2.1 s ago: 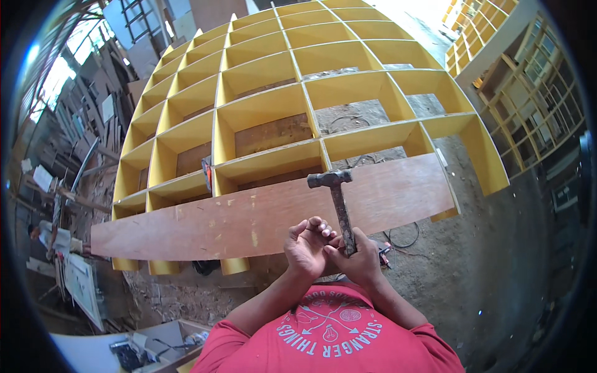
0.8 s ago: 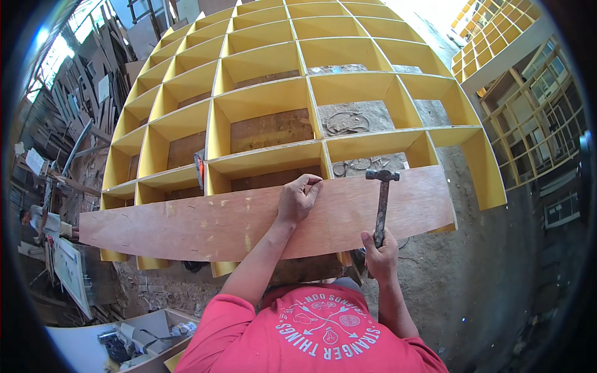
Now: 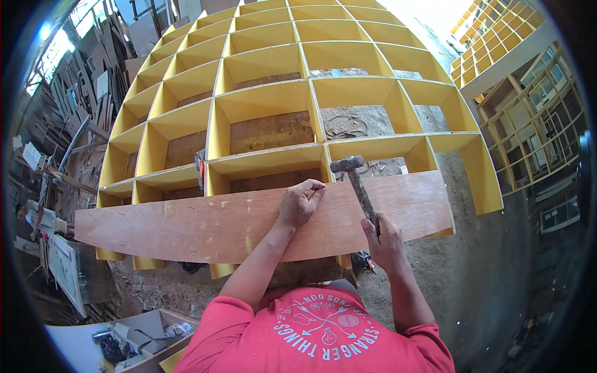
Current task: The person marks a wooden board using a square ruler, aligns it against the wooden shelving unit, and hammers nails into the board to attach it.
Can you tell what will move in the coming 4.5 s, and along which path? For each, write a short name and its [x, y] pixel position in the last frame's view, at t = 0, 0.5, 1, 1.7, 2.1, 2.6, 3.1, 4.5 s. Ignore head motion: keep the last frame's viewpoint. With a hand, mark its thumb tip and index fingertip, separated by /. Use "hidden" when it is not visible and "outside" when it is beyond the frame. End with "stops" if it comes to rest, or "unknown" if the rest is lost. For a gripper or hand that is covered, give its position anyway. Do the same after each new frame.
hammer: [358, 187] [360, 188] [346, 202] [373, 217] [370, 240] [371, 247] [368, 247] [350, 256]
left hand: [324, 190]/[322, 187] [324, 192]/[322, 189] [324, 191]/[323, 190] [300, 205]/[313, 196] [327, 237]/[330, 227] [328, 236]/[329, 224] [329, 238]/[333, 234] [332, 245]/[337, 227]
right hand: [364, 221]/[371, 224] [365, 224]/[377, 226] [359, 231]/[370, 233] [371, 250]/[375, 252] [365, 271]/[367, 273] [363, 278]/[365, 281] [361, 278]/[364, 280] [356, 288]/[365, 288]

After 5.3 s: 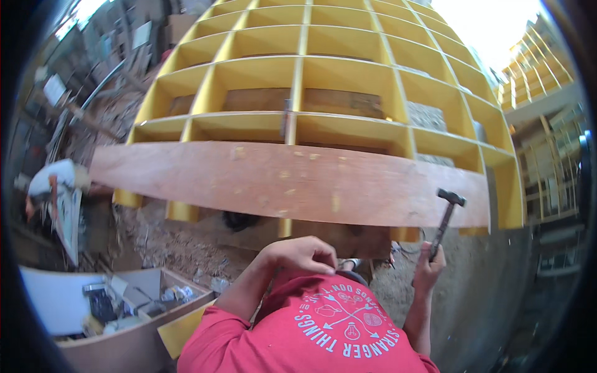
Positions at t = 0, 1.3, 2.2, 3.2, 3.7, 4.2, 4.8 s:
hammer: [446, 217] [459, 190] [458, 186] [458, 189] [484, 227] [482, 228] [440, 198]
long plywood board: [310, 184] [310, 184] [310, 184] [310, 184] [310, 184] [298, 186] [268, 182]
left hand: [332, 275]/[334, 269] [241, 220]/[241, 206] [228, 214]/[230, 205] [227, 212]/[225, 208] [217, 224]/[217, 220] [216, 203]/[216, 202] [164, 199]/[166, 197]
right hand: [426, 243]/[423, 252] [446, 199]/[440, 215] [443, 199]/[438, 209] [442, 203]/[435, 214] [460, 221]/[457, 231] [461, 223]/[461, 231] [412, 219]/[416, 228]

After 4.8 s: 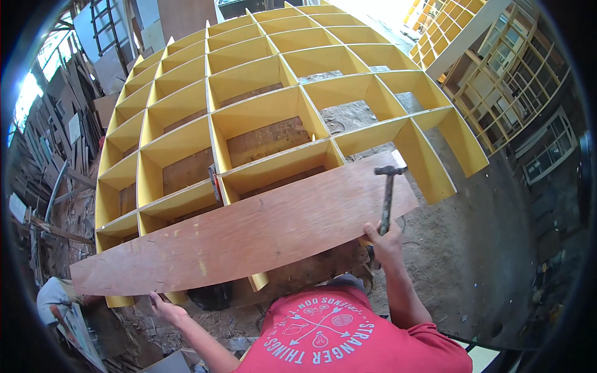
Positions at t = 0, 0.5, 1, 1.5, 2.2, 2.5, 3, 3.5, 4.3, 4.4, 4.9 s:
hammer: [388, 191] [355, 205] [400, 182] [381, 172] [389, 156] [377, 160] [363, 157] [377, 157] [375, 155] [380, 149] [370, 160]
long plywood board: [229, 242] [212, 249] [236, 238] [260, 231] [257, 231] [244, 235] [241, 227] stops
left hand: [149, 292]/[150, 289] [205, 247]/[206, 243] [364, 217]/[364, 216] [373, 215]/[369, 209] [357, 196]/[352, 191] [343, 184]/[340, 181] [344, 158]/[340, 157] [348, 156]/[344, 155] stops
right hand: [370, 223]/[378, 229] [342, 239]/[350, 245] [378, 226]/[390, 227] [385, 210]/[393, 207] [383, 190]/[390, 190] [373, 196]/[382, 195] [362, 187]/[370, 189] [388, 178]/[391, 179] [393, 171]/[396, 164] [397, 169]/[400, 161] [390, 178]/[394, 174]

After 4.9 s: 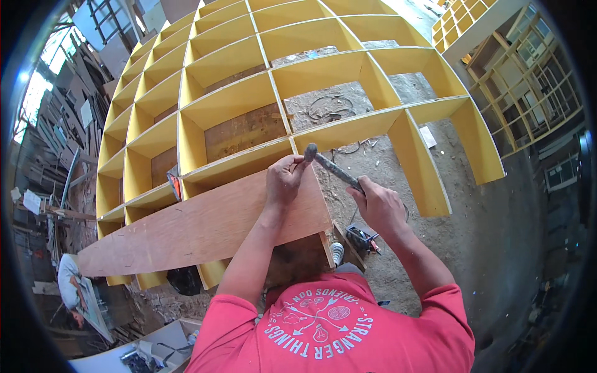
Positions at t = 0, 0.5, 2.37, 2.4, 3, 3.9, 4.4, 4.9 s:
hammer: [331, 167] [366, 202] [351, 234] [351, 232] [355, 230] [375, 202] [293, 180] [212, 178]
long plywood board: [193, 229] [193, 229] [193, 229] [193, 229] [193, 229] [193, 229] [193, 229] [160, 240]
left hand: [308, 161]/[305, 158] [282, 159]/[284, 158] [330, 220]/[328, 219] [330, 220]/[328, 219] [330, 219]/[331, 215] [214, 252]/[216, 247] [156, 289]/[154, 284] [192, 288]/[182, 281]
right hand: [354, 192]/[362, 186] [370, 232]/[372, 230] [367, 262]/[377, 252] [366, 260]/[377, 252] [367, 259]/[377, 252] [369, 236]/[372, 242] [297, 221]/[315, 225] [222, 204]/[238, 206]

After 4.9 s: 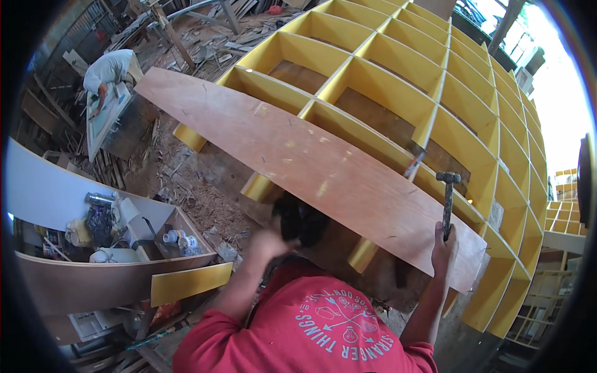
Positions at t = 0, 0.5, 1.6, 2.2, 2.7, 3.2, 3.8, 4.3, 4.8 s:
hammer: [448, 198] [437, 178] [477, 269] [465, 325] [468, 337] [459, 326] [473, 323] [475, 323] [472, 316]
long plywood board: [308, 165] [306, 160] [275, 185] [289, 225] [306, 241] [346, 269] [375, 275] [375, 279] [365, 264]
left hand: [296, 240]/[282, 219] [303, 184]/[307, 176] [217, 190]/[225, 182] [270, 248]/[292, 233] [297, 254]/[319, 242] [267, 241]/[268, 229] [322, 247]/[323, 242] [316, 247]/[325, 242] [270, 202]/[260, 207]
right hand: [439, 223]/[440, 233] [428, 204]/[441, 206] [463, 297]/[471, 289] [453, 344]/[457, 343] [462, 348]/[466, 351] [451, 339]/[458, 339] [467, 333]/[473, 335] [465, 330]/[457, 340] [455, 314]/[451, 322]

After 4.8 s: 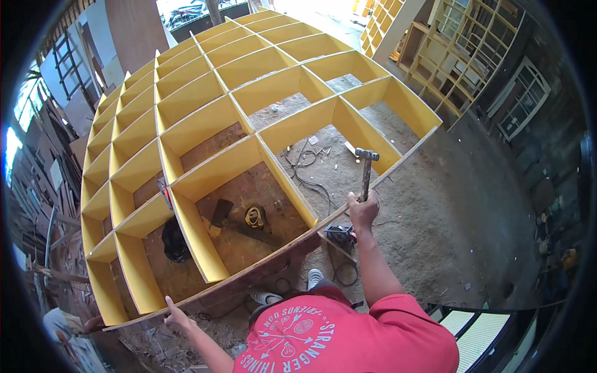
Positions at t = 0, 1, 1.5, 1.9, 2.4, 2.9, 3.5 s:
hammer: [367, 171] [389, 165] [391, 166] [390, 146] [399, 149] [407, 154] hidden
long plywood board: [285, 252] [291, 254] [290, 256] [264, 269] [231, 286] [238, 289] [231, 293]
left hand: [165, 302]/[170, 310] [195, 299]/[197, 302] [198, 301]/[200, 306] [200, 294]/[201, 300] [206, 281]/[207, 291] [212, 294]/[210, 302] [209, 297]/[206, 301]
right hand: [350, 192]/[360, 199] [378, 187]/[383, 191] [381, 188]/[386, 191] [376, 179]/[378, 179] [387, 164]/[392, 169] [393, 168]/[400, 170] unknown

